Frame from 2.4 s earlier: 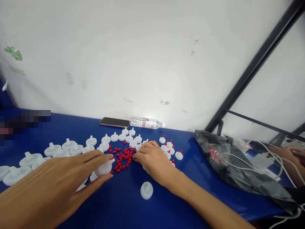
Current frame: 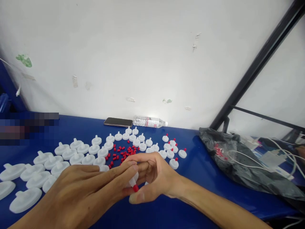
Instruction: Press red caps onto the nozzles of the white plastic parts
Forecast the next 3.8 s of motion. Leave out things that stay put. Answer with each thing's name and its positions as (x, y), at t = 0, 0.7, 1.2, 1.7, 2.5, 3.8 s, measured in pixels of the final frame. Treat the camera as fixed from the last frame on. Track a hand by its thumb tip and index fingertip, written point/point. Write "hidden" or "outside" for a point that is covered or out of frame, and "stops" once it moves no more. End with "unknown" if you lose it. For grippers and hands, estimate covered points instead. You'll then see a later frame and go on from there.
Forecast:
white plastic nozzle part: (133, 180) (179, 149) (183, 153) stops
white plastic nozzle part: hidden hidden (147, 180) (147, 184) (123, 173) (123, 177)
small red cap: (136, 188) hidden hidden hidden (184, 149) (184, 149)
right hand: outside/(119, 171) (174, 152)/(178, 155) (186, 158)/(185, 157) (152, 142)/(158, 147) (136, 163)/(137, 159) (137, 163)/(130, 163)

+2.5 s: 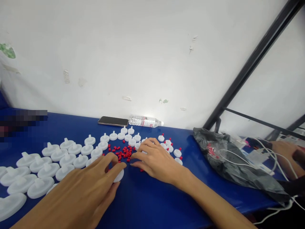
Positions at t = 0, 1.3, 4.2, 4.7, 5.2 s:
white plastic nozzle part: (118, 174) (117, 179) (177, 174) stops
white plastic nozzle part: (156, 169) (156, 169) (156, 169) (139, 176) (107, 155)
small red cap: hidden (129, 161) (182, 170) stops
left hand: (108, 176)/(121, 168) (118, 177)/(121, 171) unknown
right hand: (131, 164)/(132, 160) (133, 164)/(126, 164) (162, 167)/(164, 164) (142, 170)/(144, 172) (132, 164)/(128, 161)

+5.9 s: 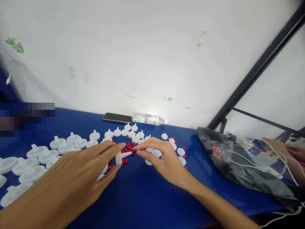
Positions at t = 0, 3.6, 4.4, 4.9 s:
white plastic nozzle part: (120, 158) (168, 175) stops
small red cap: (133, 151) (172, 169) hidden hidden
right hand: (135, 154)/(130, 153) (152, 149)/(154, 152) (138, 161)/(132, 156) (135, 166)/(135, 164)

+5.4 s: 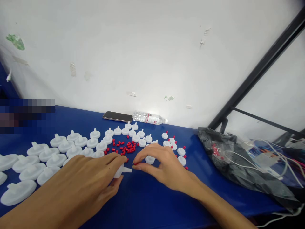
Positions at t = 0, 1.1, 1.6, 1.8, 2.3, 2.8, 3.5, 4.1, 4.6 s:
white plastic nozzle part: hidden (145, 188) (138, 173) (135, 171) (145, 178) (157, 183) stops
white plastic nozzle part: (150, 159) (150, 159) (150, 159) (150, 159) (150, 159) (150, 159) (115, 153) (107, 151) (108, 153)
small red cap: (133, 167) (154, 190) (144, 177) (145, 169) (154, 170) (162, 170) stops
right hand: (131, 167)/(133, 167) outside/(122, 169) (131, 192)/(133, 157) (133, 175)/(137, 159) (144, 175)/(149, 178) (150, 152)/(153, 152) (142, 153)/(136, 149) (136, 165)/(127, 151) (136, 162)/(135, 167)

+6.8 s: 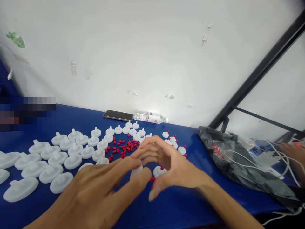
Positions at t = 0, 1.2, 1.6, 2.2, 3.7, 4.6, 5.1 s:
white plastic nozzle part: hidden (155, 160) (163, 163) (163, 164) hidden hidden hidden
white plastic nozzle part: hidden hidden (156, 152) (154, 152) (119, 158) (126, 167) (126, 167)
right hand: (144, 218)/(137, 153) (153, 157)/(156, 158) (161, 162)/(163, 160) (154, 148)/(157, 151) (141, 165)/(139, 166) (136, 164)/(136, 164) (135, 163)/(139, 161)

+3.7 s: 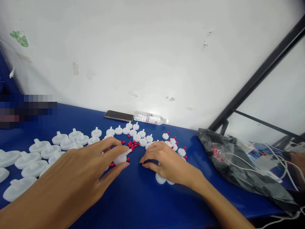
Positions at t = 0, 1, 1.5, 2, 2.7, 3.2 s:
white plastic nozzle part: (121, 158) (127, 167) (127, 167) (128, 167) (132, 174) (137, 181)
small red cap: (142, 164) (141, 161) (141, 160) (141, 160) (150, 181) hidden
left hand: (125, 155)/(126, 153) (128, 161)/(139, 158) (127, 163)/(134, 164) (126, 165)/(133, 168) unknown
right hand: (141, 166)/(139, 166) (137, 164)/(137, 165) (136, 164)/(140, 162) (137, 163)/(143, 160) (150, 194)/(135, 165) (149, 197)/(140, 172)

